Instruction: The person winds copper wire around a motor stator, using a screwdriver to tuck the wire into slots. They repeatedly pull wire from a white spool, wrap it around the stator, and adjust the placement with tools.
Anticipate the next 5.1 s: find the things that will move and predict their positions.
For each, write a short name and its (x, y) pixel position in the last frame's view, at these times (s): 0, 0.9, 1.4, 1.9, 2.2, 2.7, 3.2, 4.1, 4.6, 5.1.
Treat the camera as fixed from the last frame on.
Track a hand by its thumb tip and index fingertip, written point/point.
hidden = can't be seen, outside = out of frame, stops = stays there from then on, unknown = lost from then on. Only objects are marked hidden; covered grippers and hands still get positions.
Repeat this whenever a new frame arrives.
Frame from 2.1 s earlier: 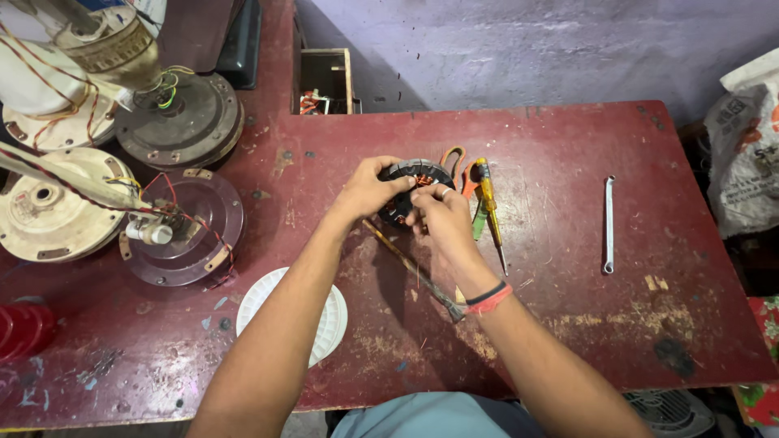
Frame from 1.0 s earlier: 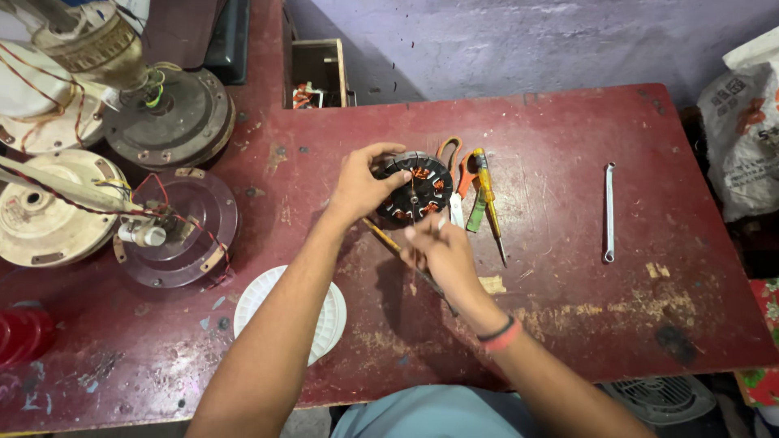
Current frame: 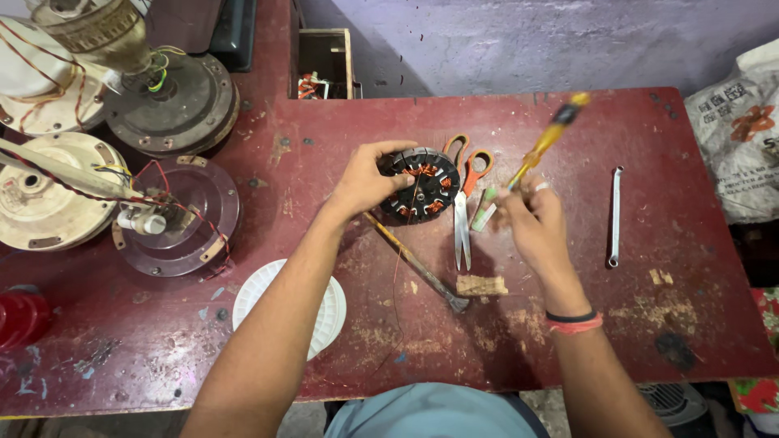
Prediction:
yellow screwdriver: (539, 148) (460, 105) (504, 176) (510, 192) (500, 212) stops
thin copper wire: (396, 273) (396, 273) (396, 273) (396, 273) (396, 273) (387, 256) (378, 281) (387, 297) (391, 301) (378, 173)
left hand: (410, 183)/(414, 149) (409, 179)/(416, 150) (415, 176)/(415, 152) (412, 169)/(408, 146) (408, 156)/(391, 163) (412, 181)/(409, 174) (404, 141)/(403, 136) (399, 140)/(398, 137) (402, 136)/(394, 138) (387, 156)/(381, 159)
right hand: (505, 191)/(507, 196) (426, 149)/(431, 134) (442, 171)/(450, 166) (511, 227)/(514, 218) (501, 231)/(521, 228) (431, 175)/(430, 136) (425, 175)/(422, 140) (423, 178)/(418, 144) (422, 177)/(411, 144) (433, 177)/(423, 146)

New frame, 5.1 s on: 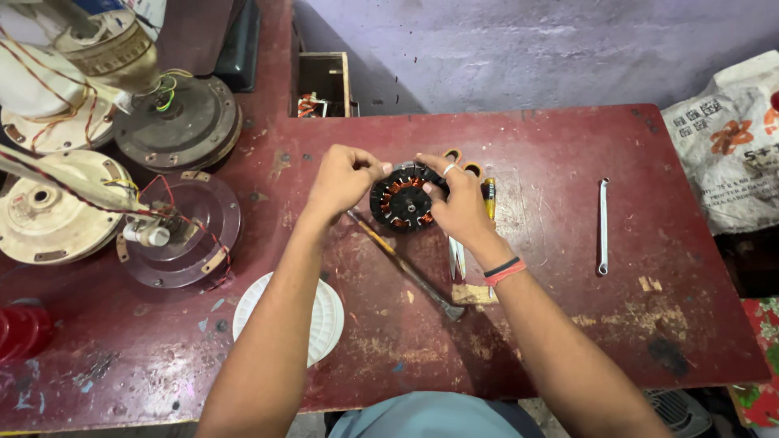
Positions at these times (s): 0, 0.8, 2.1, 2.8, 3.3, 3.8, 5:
black motor stator with copper coils: (407, 198) (413, 198) (416, 197) (424, 199) stops
white plastic wire spool: (288, 320) (288, 320) (288, 320) (312, 307) (315, 235) (317, 232) (346, 215)
thin copper wire: (377, 183) (389, 184) hidden hidden hidden hidden (370, 223)
left hand: (386, 167)/(380, 170) (397, 170)/(385, 153) (411, 187)/(400, 146) (320, 358)/(309, 250) (353, 253)/(285, 187) (352, 248)/(281, 182) (337, 235)/(321, 168)
right hand: (430, 187)/(420, 158) (437, 185)/(427, 156) (411, 390)/(418, 381) (342, 412)/(349, 383) (296, 315)/(331, 319) (292, 305)/(304, 322) (401, 290)/(397, 241)

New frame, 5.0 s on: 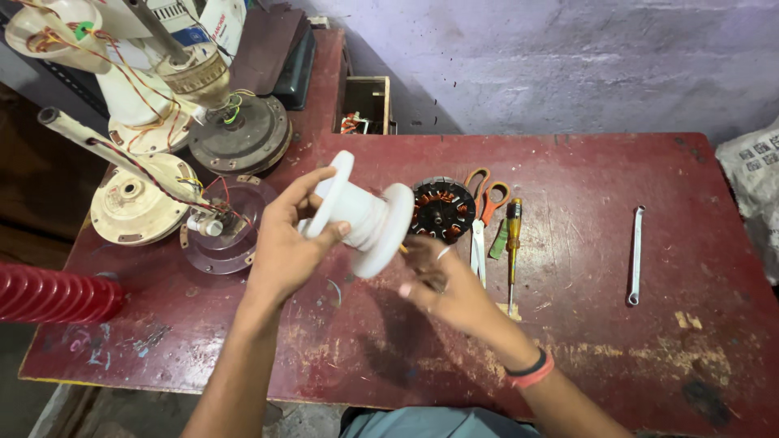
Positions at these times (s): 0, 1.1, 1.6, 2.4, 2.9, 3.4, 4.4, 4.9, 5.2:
white plastic wire spool: (358, 215) (402, 207) (400, 199) (395, 189) (372, 164) (392, 212) (207, 115) (411, 142) (355, 150)
thin copper wire: (380, 225) (413, 218) (411, 224) (412, 205) (392, 188) (401, 214) (411, 172) (416, 146) (374, 155)
left hand: (348, 232)/(338, 173) (380, 198)/(365, 150) (399, 207)/(363, 150) (392, 200)/(353, 142) (365, 183)/(327, 126) (365, 224)/(356, 141) (191, 126)/(147, 69) (389, 159)/(353, 62) (337, 162)/(313, 77)
right hand: (403, 288)/(406, 245) (427, 227)/(383, 225) (390, 248)/(372, 225) (387, 241)/(379, 241) (392, 306)/(383, 282) (436, 192)/(426, 191) (717, 234)/(726, 222) (428, 179)/(422, 131) (644, 121)/(627, 159)

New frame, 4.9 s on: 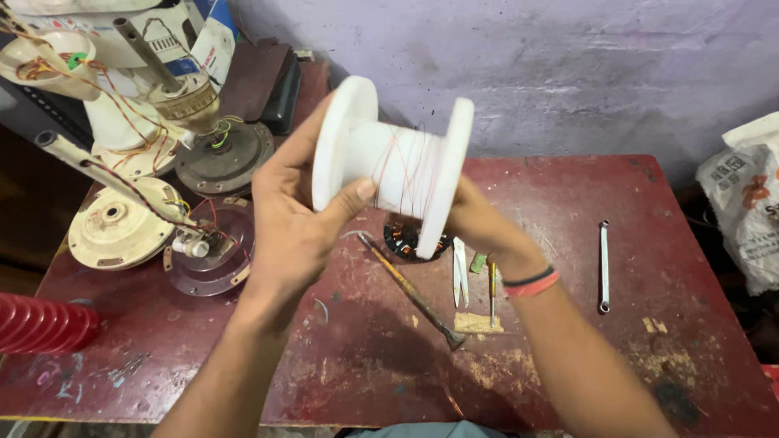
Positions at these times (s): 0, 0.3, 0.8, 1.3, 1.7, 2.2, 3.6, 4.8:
white plastic wire spool: (394, 167) (341, 173) (308, 137) (422, 187) (426, 218) (390, 173) (416, 184) (391, 199)
thin copper wire: (399, 170) (360, 179) (399, 186) (435, 193) (431, 216) (392, 189) (413, 184) hidden
left hand: (375, 182)/(341, 96) (326, 185)/(304, 109) (289, 152)/(265, 98) (399, 208)/(375, 113) (396, 233)/(393, 140) (372, 196)/(350, 112) (395, 208)/(377, 122) (369, 207)/(374, 142)
right hand: (411, 200)/(404, 156) (598, 147)/(586, 180) (517, 285)/(519, 281) (471, 184)/(436, 171) (470, 101)/(462, 118) (357, 253)/(352, 253) (396, 197)/(380, 193) (410, 216)/(391, 213)

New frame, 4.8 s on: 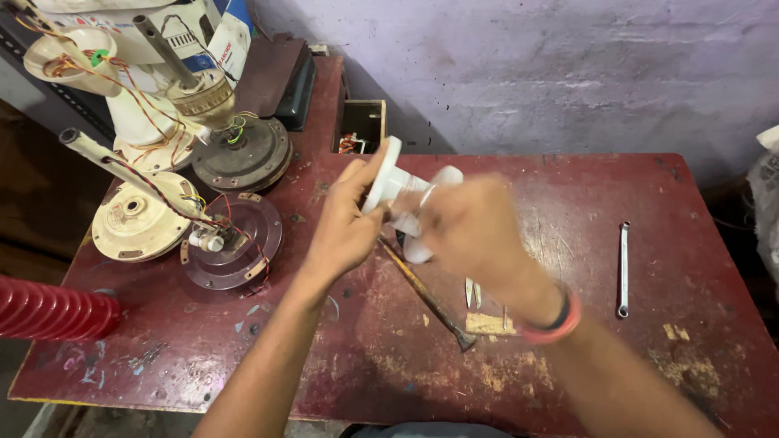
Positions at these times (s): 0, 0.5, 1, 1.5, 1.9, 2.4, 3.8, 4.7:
black motor stator with copper coils: (420, 231) (420, 231) (420, 231) (420, 231) (420, 231) (420, 231) (420, 231) (402, 218)
white plastic wire spool: (408, 197) (412, 188) (420, 196) (418, 179) (418, 206) (390, 200) (338, 325) (338, 325)
thin copper wire: hidden (410, 192) (415, 190) (407, 182) (415, 207) (386, 207) (385, 292) hidden
left hand: (385, 204)/(392, 139) (377, 164)/(376, 122) (397, 179)/(395, 137) (391, 172)/(378, 124) (400, 189)/(398, 146) (359, 181)/(345, 144) (389, 274)/(372, 243) (407, 220)/(406, 218)
right hand: (426, 214)/(408, 211) (391, 216)/(383, 218) (422, 150)/(412, 141) (372, 245)/(364, 249) (433, 161)/(416, 151) (368, 231)/(366, 240) (401, 300)/(402, 293) (422, 223)/(418, 201)

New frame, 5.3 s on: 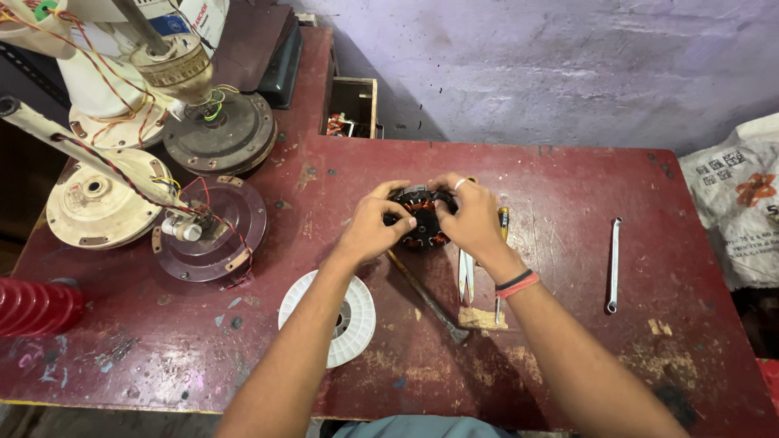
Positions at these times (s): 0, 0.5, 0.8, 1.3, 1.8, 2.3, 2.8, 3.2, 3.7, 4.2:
black motor stator with copper coils: (420, 218) (420, 219) (428, 221) (424, 238) (422, 239) (432, 221) (425, 209) (432, 213) (421, 216) (415, 220)
thin copper wire: hidden (382, 276) (383, 281) (380, 282) (408, 214) (403, 216) (387, 292) (383, 290) (400, 279) (419, 267)
left hand: (412, 223)/(411, 217) (419, 230)/(419, 224) (424, 238)/(426, 227) (418, 220)/(417, 218) (394, 191)/(398, 200) (398, 202)/(400, 211) (426, 251)/(426, 250) (409, 206)/(405, 193) (419, 207)/(410, 189) (416, 208)/(405, 193)
right hand: (435, 200)/(430, 186) (433, 212)/(431, 203) (434, 219)/(437, 214) (441, 230)/(435, 221) (446, 233)/(442, 232) (458, 205)/(455, 208) (437, 214)/(432, 199) (428, 218)/(429, 206) (423, 228)/(424, 215) (427, 318)/(415, 315)

